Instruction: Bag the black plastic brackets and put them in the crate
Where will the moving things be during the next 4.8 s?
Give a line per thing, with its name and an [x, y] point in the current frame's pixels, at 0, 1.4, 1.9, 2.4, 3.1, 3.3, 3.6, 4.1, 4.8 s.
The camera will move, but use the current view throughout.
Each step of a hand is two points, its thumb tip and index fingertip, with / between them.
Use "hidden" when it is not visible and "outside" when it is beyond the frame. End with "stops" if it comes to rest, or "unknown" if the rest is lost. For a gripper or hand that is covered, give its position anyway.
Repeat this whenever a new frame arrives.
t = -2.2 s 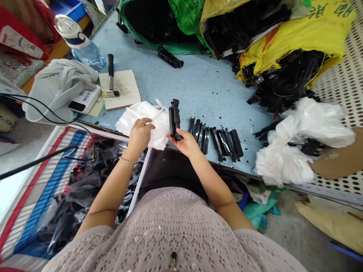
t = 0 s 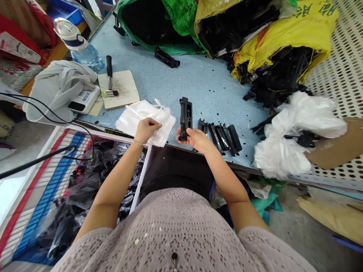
black plastic bracket: [185, 119] [166, 129] [138, 174] hidden hidden hidden hidden hidden hidden
black plastic bracket: [202, 128] [202, 128] [202, 128] [201, 134] [169, 119] [177, 120] [175, 119] [185, 135] [129, 191]
thin clear plastic bag: [159, 125] [161, 123] [143, 176] hidden hidden hidden hidden hidden hidden
thin clear plastic bag: hidden hidden hidden hidden [156, 130] [156, 126] [158, 130] [161, 124] [123, 196]
left hand: [162, 126]/[158, 126] [159, 137]/[170, 122] [143, 177]/[146, 165] [140, 173]/[134, 178] [162, 127]/[155, 126] [153, 121]/[145, 121] [161, 126]/[156, 124] [157, 130]/[161, 118] [142, 188]/[142, 185]
right hand: [185, 129]/[180, 130] [170, 138]/[170, 139] [185, 148]/[181, 139] [203, 139]/[201, 139] [170, 129]/[172, 129] [174, 129]/[176, 130] [171, 129]/[174, 130] [182, 145]/[179, 145] [192, 148]/[187, 142]

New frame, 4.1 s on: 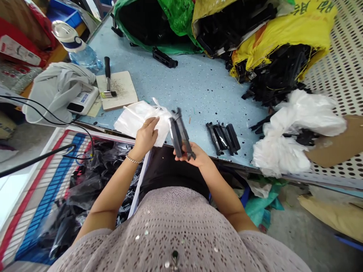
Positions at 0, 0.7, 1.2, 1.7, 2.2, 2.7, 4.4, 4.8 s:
black plastic bracket: [181, 134] [126, 190] hidden hidden hidden hidden hidden hidden
black plastic bracket: [216, 138] [216, 138] [211, 135] [178, 123] [162, 116] [179, 123] hidden hidden
black plastic bracket: [230, 138] [230, 138] [230, 138] [230, 138] [230, 138] [230, 138] [215, 137] [207, 133]
thin clear plastic bag: [159, 125] [121, 196] hidden hidden hidden hidden hidden hidden
left hand: [154, 130]/[158, 118] [140, 188]/[141, 185] unknown
right hand: [179, 145]/[176, 145] [189, 148]/[185, 142] [215, 144]/[214, 139] [180, 135]/[178, 133] [165, 127]/[166, 128] [180, 137]/[177, 135] [218, 137]/[208, 134] [209, 142]/[211, 137]

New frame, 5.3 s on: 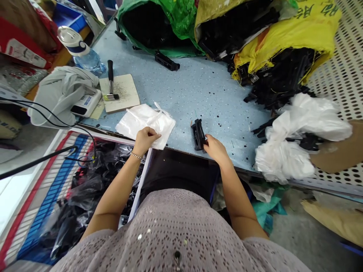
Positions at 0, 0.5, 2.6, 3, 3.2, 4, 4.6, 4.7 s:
black plastic bracket: [199, 134] [160, 127] hidden hidden hidden hidden hidden hidden
green woven sack: [159, 24] [159, 24] [159, 24] [159, 24] outside outside outside outside
thin clear plastic bag: [161, 130] [153, 132] hidden hidden hidden hidden hidden hidden
left hand: [160, 134]/[155, 135] [156, 132]/[151, 133] [147, 170]/[148, 168] [164, 54]/[161, 32] [157, 16]/outside [153, 9]/[153, 18] [157, 31]/[159, 39] [156, 35]/[158, 43]
right hand: [206, 145]/[204, 139] [165, 138]/[164, 135] [197, 142]/[195, 140] [202, 106]/[200, 103] [201, 74]/[198, 69] [198, 18]/[195, 24] [197, 30]/[196, 38] [197, 32]/[196, 40]

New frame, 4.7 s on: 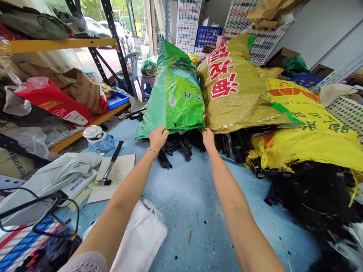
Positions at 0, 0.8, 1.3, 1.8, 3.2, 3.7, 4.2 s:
green woven sack: [175, 94] [159, 110] [168, 192] stops
black plastic bracket: hidden hidden [198, 184] [230, 259] outside outside outside
black plastic bracket: hidden hidden hidden hidden [185, 208] [185, 208] [175, 214]
left hand: [164, 132]/[165, 137] [165, 154]/[165, 159] [169, 217]/[172, 203] outside outside/[206, 266] [180, 259]/[182, 239] [168, 239]/[175, 222]
right hand: [202, 130]/[201, 134] [210, 149]/[210, 149] [202, 199]/[202, 190] outside outside outside [184, 211]/[181, 217]

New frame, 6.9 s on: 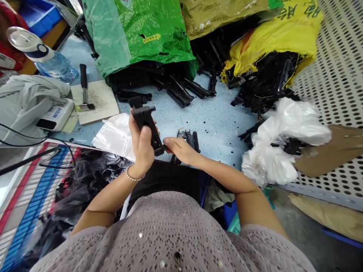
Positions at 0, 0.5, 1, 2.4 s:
black plastic bracket: [193, 142] [193, 142] [193, 142] [190, 150]
black plastic bracket: [147, 128] [149, 131] [158, 135] [176, 144]
left hand: [147, 122]/[149, 116] [145, 123]/[150, 120] [167, 133]/[155, 120] unknown
right hand: [165, 141]/[167, 152] [165, 144]/[167, 155] [169, 120]/[170, 120] [185, 146]/[186, 145]

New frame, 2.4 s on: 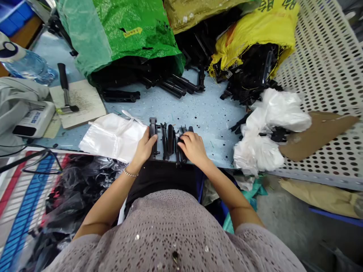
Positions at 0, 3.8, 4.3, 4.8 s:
black plastic bracket: [183, 145] [194, 140] stops
black plastic bracket: hidden hidden [154, 142] [131, 133]
thin clear plastic bag: hidden hidden [132, 140] [122, 145]
right hand: [177, 141]/[178, 141] [174, 158]/[173, 145] [158, 158]/[153, 155] [136, 141]/[137, 142]

